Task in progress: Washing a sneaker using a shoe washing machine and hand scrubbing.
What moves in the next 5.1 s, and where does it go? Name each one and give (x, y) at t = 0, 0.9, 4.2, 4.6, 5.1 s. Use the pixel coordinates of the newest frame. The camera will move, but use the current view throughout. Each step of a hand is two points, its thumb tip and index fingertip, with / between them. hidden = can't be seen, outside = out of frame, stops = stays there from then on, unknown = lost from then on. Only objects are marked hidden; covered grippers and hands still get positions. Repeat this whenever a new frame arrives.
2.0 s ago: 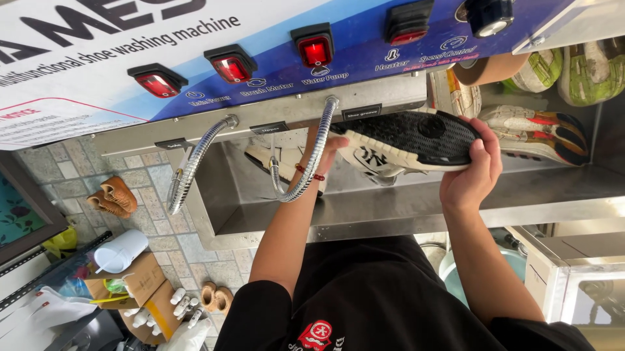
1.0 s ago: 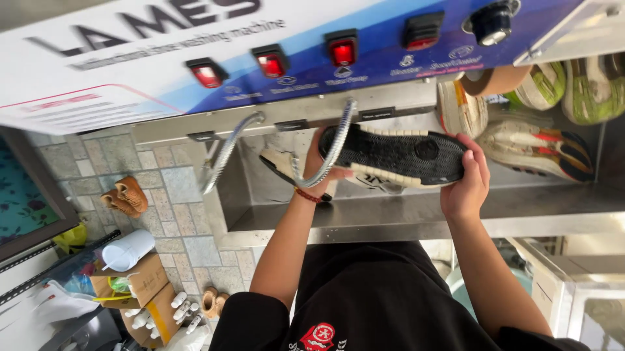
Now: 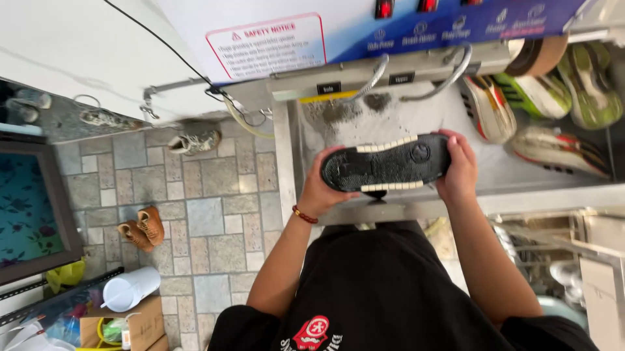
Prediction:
cream NY sneaker with black sole: (385, 164) (300, 156) hidden (306, 176) (277, 173)
second cream sneaker with black sole: (349, 169) (349, 169) (349, 169) (349, 169) (360, 161)
left hand: (360, 195)/(340, 147) (304, 188)/(262, 167) (374, 221)/(360, 203) (313, 202)/(280, 187) (290, 212)/(241, 202)
right hand: (452, 137)/(439, 131) (414, 187)/(417, 180) (333, 239)/(325, 228) (376, 201)/(374, 188) (384, 199)/(386, 198)

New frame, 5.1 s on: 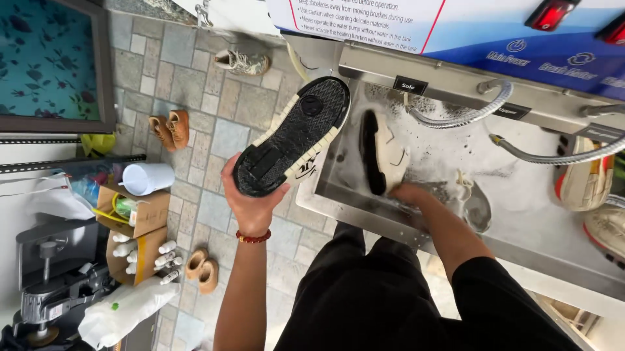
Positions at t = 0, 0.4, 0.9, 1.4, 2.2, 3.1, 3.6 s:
cream NY sneaker with black sole: (292, 137) (291, 146) (324, 146) (364, 162) (371, 171) (372, 179) (353, 172)
second cream sneaker with black sole: (384, 152) (382, 121) (382, 121) (382, 121) (382, 121) (382, 121) (363, 126)
cream shoelace: (463, 183) (463, 183) (463, 183) (463, 183) (449, 183) hidden hidden
left hand: (289, 183)/(242, 153) (289, 192)/(243, 162) (313, 191)/(277, 155) (348, 201)/(322, 160) (358, 208)/(332, 170) (355, 211)/(332, 174) (336, 213)/(305, 172)
right hand: (387, 195)/(390, 194) (349, 181)/(355, 174) (401, 192)/(412, 189) (509, 217)/(507, 206) (469, 202)/(472, 198) (436, 145)/(454, 120) (360, 122)/(371, 112)

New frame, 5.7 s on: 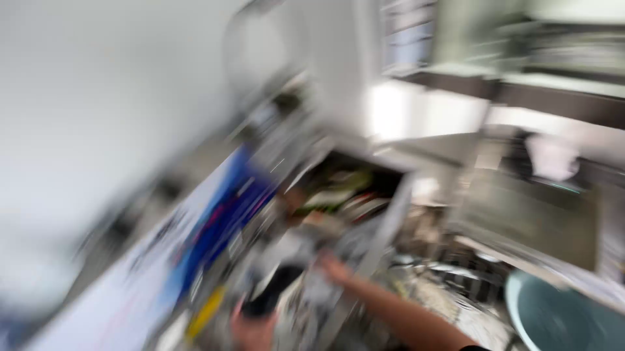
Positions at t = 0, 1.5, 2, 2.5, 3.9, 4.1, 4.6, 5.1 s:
cream NY sneaker with black sole: (271, 290) hidden hidden outside (252, 264) (249, 266) (244, 270) (240, 270)
white sneaker with red-orange and black sole: hidden hidden hidden hidden (306, 183) (303, 187) (277, 202) (282, 203)

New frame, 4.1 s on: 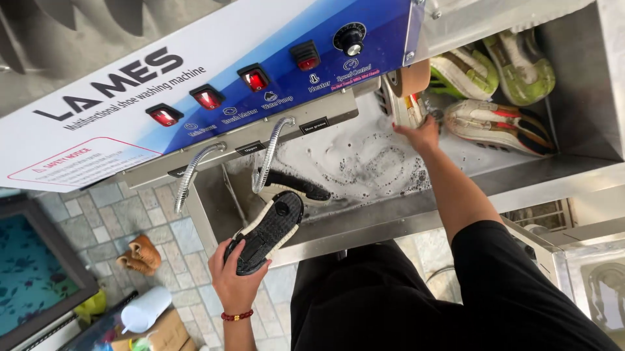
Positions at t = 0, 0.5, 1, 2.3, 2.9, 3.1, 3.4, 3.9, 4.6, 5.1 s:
cream NY sneaker with black sole: (266, 232) (259, 233) (253, 233) (275, 220) (303, 196) (327, 178) (345, 147) (345, 144) (319, 158) (308, 169)
white sneaker with red-orange and black sole: (404, 103) (350, 115) (360, 118) stops
left hand: (267, 262)/(243, 243) (263, 263)/(234, 247) (259, 263)/(228, 248) (251, 255)/(218, 219) (277, 222)/(256, 180) (300, 195)/(283, 160) (319, 163)/(296, 134) (310, 149)/(305, 137) (287, 162)/(273, 148) (285, 194)/(264, 170)
right hand: (394, 130)/(424, 114) (330, 173)/(354, 153) (354, 184)/(351, 177) (327, 198)/(324, 182) (359, 187)/(357, 177) (382, 168)/(378, 155) (400, 137)/(397, 121) (397, 128)/(395, 113) (358, 143)/(361, 124) (346, 150)/(346, 123)

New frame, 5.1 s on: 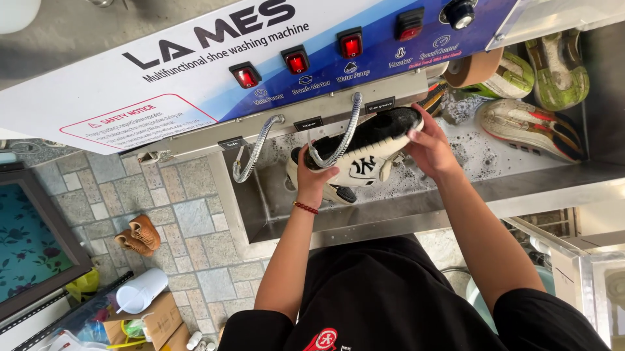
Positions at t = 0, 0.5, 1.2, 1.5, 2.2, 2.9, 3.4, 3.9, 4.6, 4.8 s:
cream NY sneaker with black sole: (364, 146) (356, 143) (375, 131) (371, 136) (364, 137) (392, 137) (393, 144) (398, 135) (297, 188) (284, 189)
left hand: (337, 168)/(316, 142) (319, 137)/(313, 143) (331, 121)/(332, 125) (326, 123)/(328, 126) (323, 123)/(325, 132) (360, 155)/(344, 123) (353, 127)/(344, 117) (346, 123)/(352, 121) (260, 169)/(265, 156) (247, 164)/(251, 158)
right hand: (410, 130)/(410, 105) (397, 107)/(397, 99) (420, 102)/(420, 100) (415, 102)/(419, 100) (410, 106)/(415, 105) (449, 139)/(448, 114) (452, 130)/(447, 125) (455, 133)/(447, 134) (323, 204)/(321, 179) (303, 209)/(304, 186)

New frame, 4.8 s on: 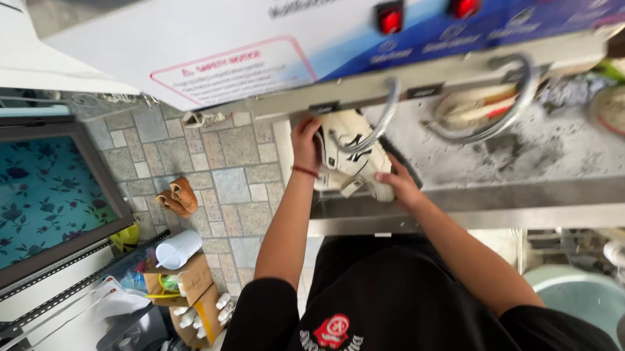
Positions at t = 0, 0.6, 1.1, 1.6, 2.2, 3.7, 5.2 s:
cream NY sneaker with black sole: (353, 153) (338, 145) (337, 140) (339, 147) (346, 155) (345, 145) (346, 138)
left hand: (315, 121)/(319, 115) (296, 105)/(306, 99) (293, 104)/(305, 97) (301, 116)/(300, 105) (315, 128)/(308, 112) (335, 142)/(323, 116) (337, 127)/(333, 118)
right hand: (377, 176)/(374, 152) (344, 160)/(350, 149) (335, 157)/(347, 139) (347, 177)/(359, 153) (361, 191)/(369, 160) (361, 180)/(361, 155) (348, 126)/(353, 108)

